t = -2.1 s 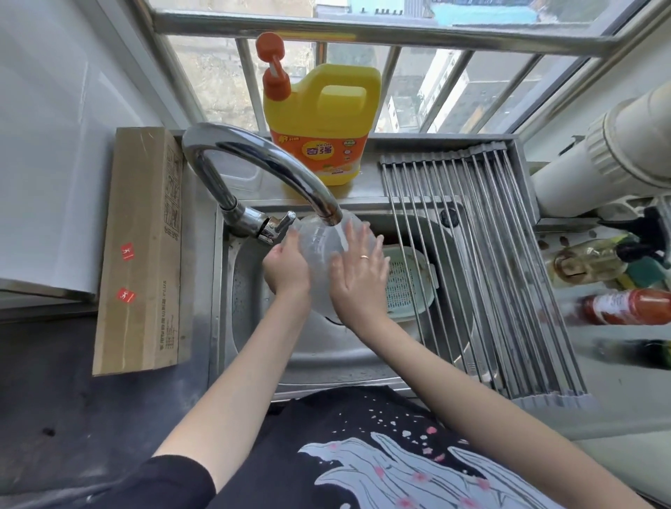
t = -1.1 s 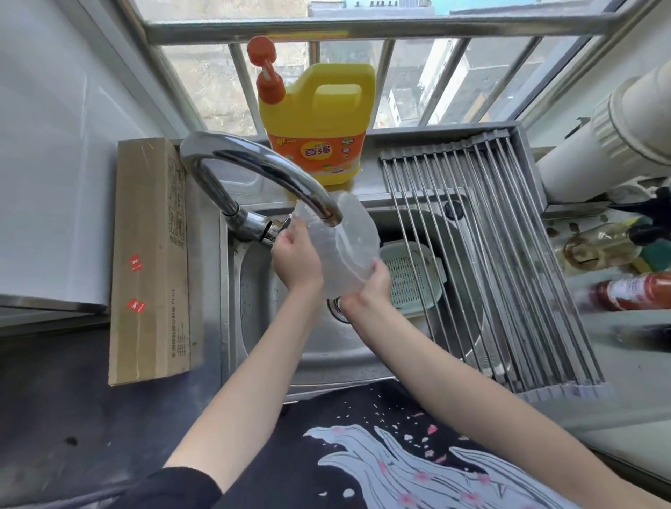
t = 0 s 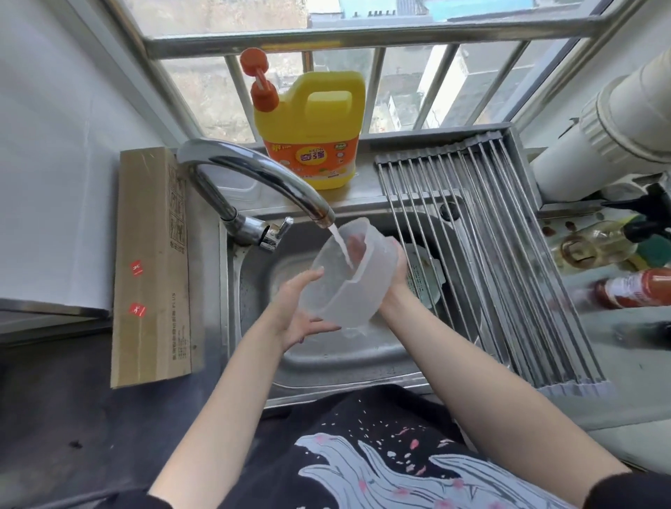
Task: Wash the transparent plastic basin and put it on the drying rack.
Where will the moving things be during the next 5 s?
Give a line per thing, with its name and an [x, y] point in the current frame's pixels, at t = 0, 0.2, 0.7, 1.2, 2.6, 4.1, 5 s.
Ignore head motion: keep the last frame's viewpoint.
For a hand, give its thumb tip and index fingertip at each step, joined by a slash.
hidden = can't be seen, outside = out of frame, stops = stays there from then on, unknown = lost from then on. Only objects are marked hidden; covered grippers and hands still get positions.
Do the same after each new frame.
transparent plastic basin: [350, 274] [345, 276] [343, 263] [335, 284] [382, 278] [366, 322] [392, 313]
left hand: [325, 274]/[316, 276] [319, 298]/[326, 294] [304, 277]/[306, 259] [291, 303]/[299, 288] [349, 266]/[353, 268] [308, 318]/[312, 306] [339, 273]/[358, 284]
right hand: [365, 234]/[369, 248] [360, 234]/[351, 229] [319, 290]/[312, 272] [374, 275]/[367, 243] [416, 262]/[415, 267] [416, 346]/[399, 324] [431, 360]/[458, 304]

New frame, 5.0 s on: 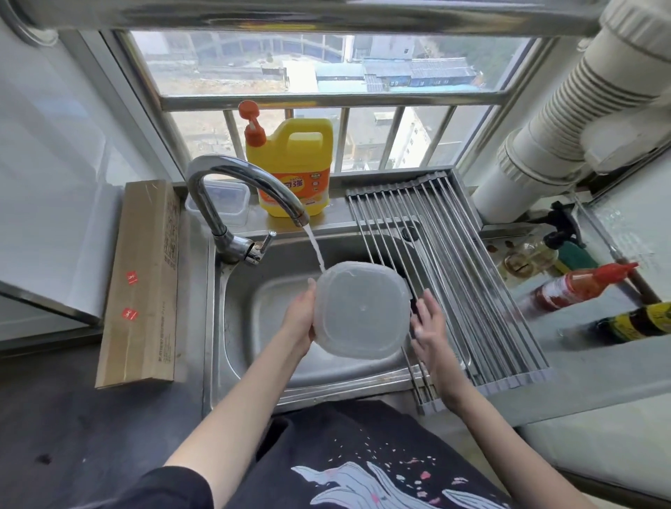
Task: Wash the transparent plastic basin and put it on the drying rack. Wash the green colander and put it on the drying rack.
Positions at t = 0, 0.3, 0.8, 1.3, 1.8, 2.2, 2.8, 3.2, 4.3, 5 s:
transparent plastic basin: [363, 310] [366, 309] [398, 252] [399, 205] stops
green colander: [378, 286] [378, 286] [378, 286] [378, 286] [378, 286] [378, 286] [375, 279] [354, 274] [301, 262] [315, 247]
left hand: [316, 278]/[334, 289] [341, 270]/[344, 292] [393, 249]/[362, 240] [396, 212]/[365, 203] [363, 260]/[364, 260] [286, 345]/[289, 348] [351, 346]/[344, 308] [360, 326]/[362, 322] [272, 282]/[273, 287] [301, 272]/[306, 284]
right hand: [395, 339]/[414, 290] [381, 344]/[409, 274] [424, 240]/[434, 238] [426, 192]/[430, 189] [381, 228]/[381, 237] [375, 324]/[369, 320] [366, 314]/[361, 312] [353, 295]/[359, 303] [326, 304]/[322, 295] [346, 277]/[341, 270]

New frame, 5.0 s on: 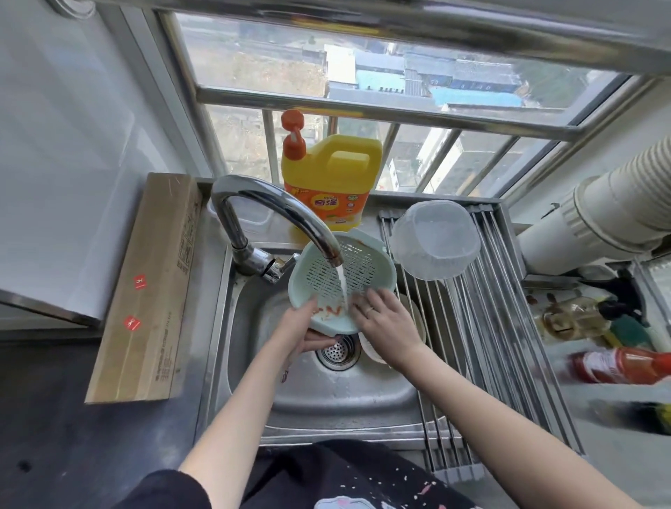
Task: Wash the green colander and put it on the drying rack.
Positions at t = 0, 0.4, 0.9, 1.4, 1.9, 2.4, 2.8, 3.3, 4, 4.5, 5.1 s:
green colander: [342, 281] [355, 274] [351, 285] [363, 304] [331, 307] [343, 278] [344, 277] [337, 308] [330, 309] [341, 306] [340, 303]
left hand: [321, 300]/[324, 312] [327, 293]/[351, 305] [322, 302]/[336, 312] [331, 330]/[335, 328] [324, 327]/[316, 330] [319, 294]/[343, 306] [336, 309]/[341, 318] [304, 323]/[290, 296] [299, 333]/[286, 282] [308, 331]/[289, 283] [305, 328]/[283, 282]
right hand: [369, 314]/[363, 302] [350, 334]/[334, 288] [358, 331]/[360, 290] [341, 356]/[335, 319] [354, 348]/[344, 345] [359, 342]/[363, 318] [354, 359]/[342, 326] [368, 354]/[347, 324] [353, 326]/[348, 294] [353, 343]/[351, 302] [335, 367]/[314, 333]

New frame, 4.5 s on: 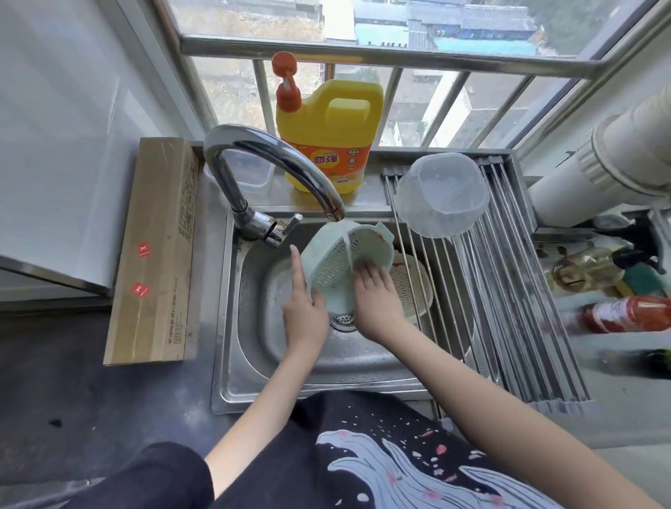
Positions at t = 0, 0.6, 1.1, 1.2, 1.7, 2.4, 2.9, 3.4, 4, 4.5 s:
green colander: [346, 264] [344, 261] [340, 255] [338, 254] [352, 276] [353, 270] [359, 260] [372, 248] [358, 251] [353, 222]
left hand: [313, 291]/[292, 244] [311, 288]/[285, 243] [324, 290]/[330, 282] [326, 287]/[340, 285] [317, 278]/[320, 277] [331, 296]/[328, 292] [349, 285]/[356, 311] [346, 278]/[348, 276] [327, 268]/[329, 272] [368, 260]/[365, 259]
right hand: [359, 302]/[356, 263] [342, 325]/[320, 294] [336, 310]/[328, 295] [341, 306]/[329, 292] [389, 313]/[372, 314] [375, 310]/[371, 310] [398, 324]/[380, 312] [354, 321]/[351, 281] [376, 284]/[374, 248] [384, 275]/[368, 264]

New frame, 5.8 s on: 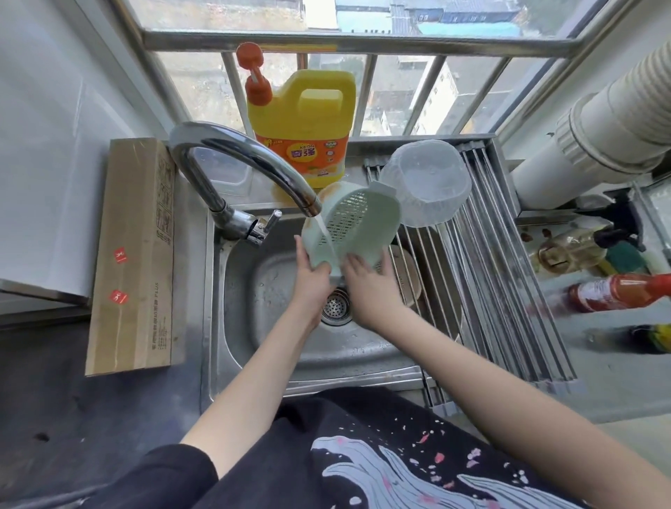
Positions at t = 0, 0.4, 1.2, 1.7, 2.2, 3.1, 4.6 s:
green colander: [351, 226] [338, 231] [351, 240] [334, 238] [354, 234] [338, 222] [362, 245]
left hand: [327, 269]/[299, 238] [318, 275]/[297, 252] [329, 285]/[337, 266] [325, 283]/[337, 270] [345, 267]/[339, 264] [336, 272]/[342, 276] [343, 273]/[343, 264]
right hand: [353, 290]/[344, 249] [352, 292]/[329, 257] [339, 283]/[344, 279] [335, 273]/[341, 281] [385, 267]/[401, 254] [338, 286]/[349, 280] [377, 277]/[371, 284]

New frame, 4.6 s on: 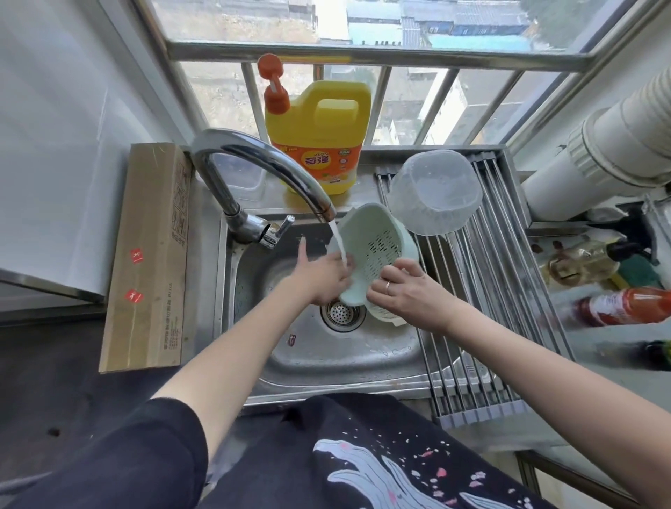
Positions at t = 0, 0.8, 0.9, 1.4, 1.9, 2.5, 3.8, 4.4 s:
green colander: [372, 252] [340, 250] [346, 249] [329, 261] [303, 268] [324, 262] [334, 277] [355, 257]
left hand: [352, 279]/[352, 271] [294, 240]/[289, 258] [298, 241]/[293, 263] [289, 275]/[284, 285] [285, 300]/[285, 306] [294, 253]/[325, 243] [311, 244]/[330, 252] [329, 241]/[354, 252]
right hand: [387, 284]/[381, 291] [392, 285]/[389, 245] [391, 286]/[395, 278] [366, 271]/[358, 286] [343, 243]/[342, 278] [339, 297]/[350, 307] [333, 253]/[328, 234] [342, 281]/[338, 256]

